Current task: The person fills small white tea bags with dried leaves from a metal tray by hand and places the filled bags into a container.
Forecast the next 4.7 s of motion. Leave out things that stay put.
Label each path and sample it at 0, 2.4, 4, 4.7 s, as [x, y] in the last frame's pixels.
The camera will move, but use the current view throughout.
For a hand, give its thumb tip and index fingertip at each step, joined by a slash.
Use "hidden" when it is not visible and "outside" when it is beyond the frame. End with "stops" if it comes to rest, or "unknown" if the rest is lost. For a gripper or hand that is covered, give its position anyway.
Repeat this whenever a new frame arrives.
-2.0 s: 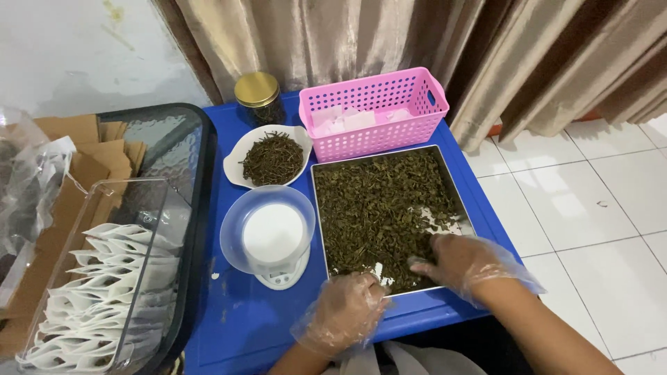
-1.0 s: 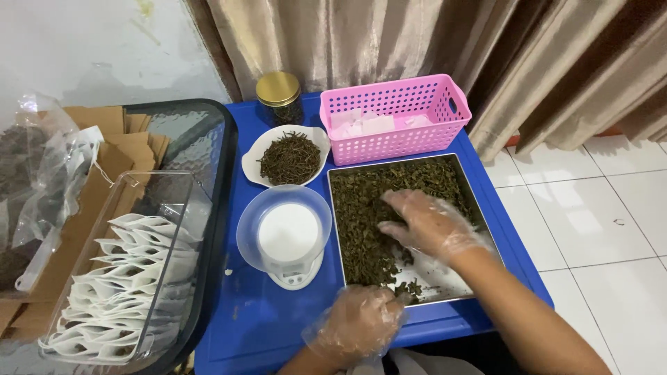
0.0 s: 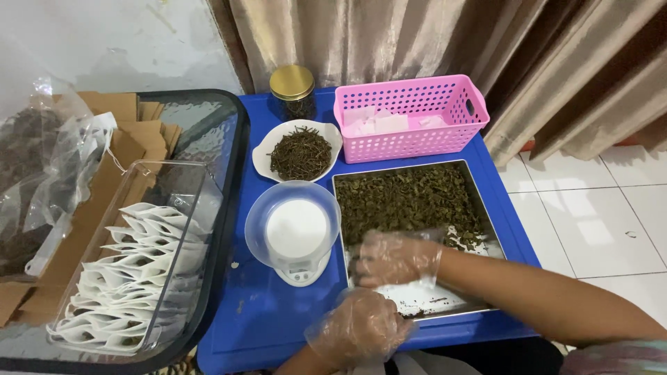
heap of dried green leaves: [406, 205] [412, 216] stops
left hand: [414, 324]/[382, 327] [417, 322]/[397, 327] [414, 321]/[388, 325] [415, 321]/[394, 321]
right hand: [364, 283]/[364, 271] [409, 177]/[425, 193] [398, 176]/[407, 188] [410, 214]/[415, 180]

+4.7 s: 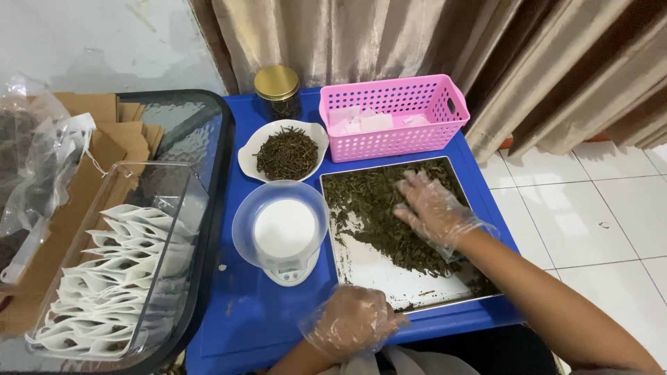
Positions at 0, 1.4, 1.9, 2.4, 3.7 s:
heap of dried green leaves: [396, 216] [399, 218] [402, 212] [411, 224] [416, 238]
left hand: [402, 318]/[382, 319] [406, 319]/[379, 317] [379, 287]/[389, 295] [404, 289]/[409, 268] [386, 261]/[402, 256]
right hand: [393, 212]/[398, 179] [392, 272]/[393, 222] [401, 276]/[392, 228] [395, 140]/[397, 145] [399, 108]/[406, 101]

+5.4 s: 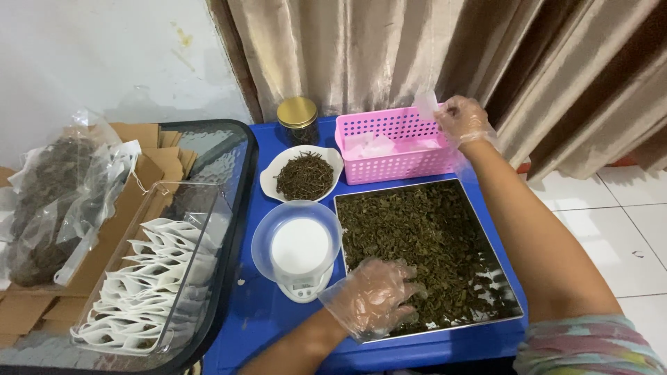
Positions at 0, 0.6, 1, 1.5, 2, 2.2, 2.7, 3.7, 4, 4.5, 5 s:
small white tea bag: [426, 103] [412, 200] [414, 210] [412, 218] [410, 225] [408, 216] [405, 222] [409, 227] stops
left hand: [388, 280]/[407, 275] [411, 247]/[412, 234] [416, 219]/[415, 221] [414, 223]/[409, 228] [407, 229]/[405, 231] [408, 226]/[403, 228] [410, 225]/[406, 230] [407, 223]/[403, 234] [408, 219]/[403, 235] [403, 227]/[399, 239] [408, 228]/[405, 238]
right hand: [438, 112]/[438, 116] [433, 207]/[431, 204] [421, 227]/[421, 227] [417, 228]/[424, 231] [417, 217]/[418, 219] [412, 223]/[410, 219] [412, 225]/[411, 223] [415, 225]/[414, 221] [416, 229]/[411, 226] [423, 236]/[419, 234] [416, 231]/[397, 216]

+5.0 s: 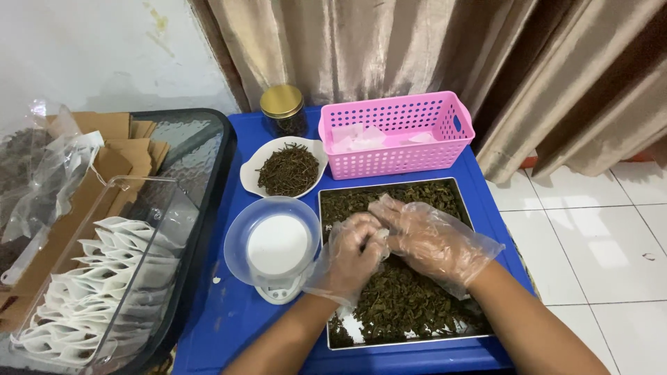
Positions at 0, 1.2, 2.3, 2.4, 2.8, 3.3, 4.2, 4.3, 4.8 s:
small white tea bag: [382, 236] [375, 230] [362, 225] [364, 226] [369, 228] [372, 230] [371, 234] [371, 234] [375, 238]
left hand: [381, 233]/[378, 245] [380, 241]/[371, 235] [375, 231]/[370, 224] [375, 229]/[367, 222] [382, 234]/[376, 226] [378, 230]/[370, 229] [381, 231]/[372, 234] [379, 230]/[370, 231] [387, 238]/[380, 236]
right hand: [390, 237]/[373, 218] [399, 243]/[386, 230] [398, 274]/[383, 256] [402, 271]/[385, 258] [383, 228]/[387, 226] [397, 226]/[391, 213] [391, 227]/[394, 219] [389, 229]/[390, 221] [394, 226]/[386, 213]

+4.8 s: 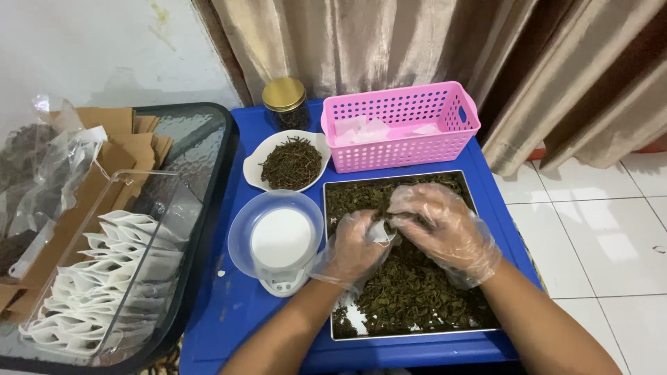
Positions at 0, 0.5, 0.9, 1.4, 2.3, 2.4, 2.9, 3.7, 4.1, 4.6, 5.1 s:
small white tea bag: [379, 232] [382, 229] [376, 229] [375, 231] [377, 219] [377, 217] [381, 227] [378, 219] [387, 222] stops
left hand: [391, 231]/[384, 230] [393, 235]/[389, 230] [394, 234]/[385, 224] [399, 235]/[390, 227] [387, 225]/[389, 211] [392, 224]/[394, 218] [383, 222]/[389, 219] [375, 213]/[373, 213] stops
right hand: [398, 220]/[390, 206] [400, 215]/[400, 196] [396, 224]/[394, 208] [402, 225]/[387, 224] [390, 211]/[396, 207] [392, 211]/[396, 207] [391, 219]/[390, 209] [391, 224]/[391, 216] [396, 212]/[403, 207] [403, 207]/[403, 202] [398, 215]/[388, 206]

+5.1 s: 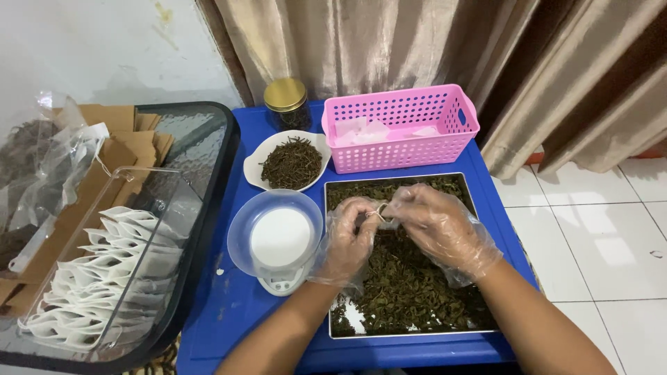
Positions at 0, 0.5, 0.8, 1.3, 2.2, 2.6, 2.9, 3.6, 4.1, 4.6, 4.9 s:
small white tea bag: [386, 218] [384, 229] [380, 227] [383, 222] [384, 224] [382, 226] [383, 224] [388, 221] [391, 228] [355, 228] [257, 244]
left hand: [377, 215]/[375, 215] [377, 215]/[375, 218] [374, 217]/[372, 221] [375, 213]/[373, 217] [377, 215]/[375, 215] [379, 214]/[379, 219] [384, 223]/[381, 218] [390, 235]/[387, 222] [394, 241]/[388, 239] [394, 251]/[389, 240] [388, 263]/[385, 244]
right hand: [398, 215]/[389, 205] [390, 224]/[390, 217] [387, 227]/[383, 212] [389, 225]/[389, 206] [400, 220]/[393, 215] [390, 235]/[383, 227] [397, 218]/[394, 216] [386, 230]/[394, 214] [385, 237]/[389, 216] [361, 231]/[364, 214] [307, 242]/[302, 213]

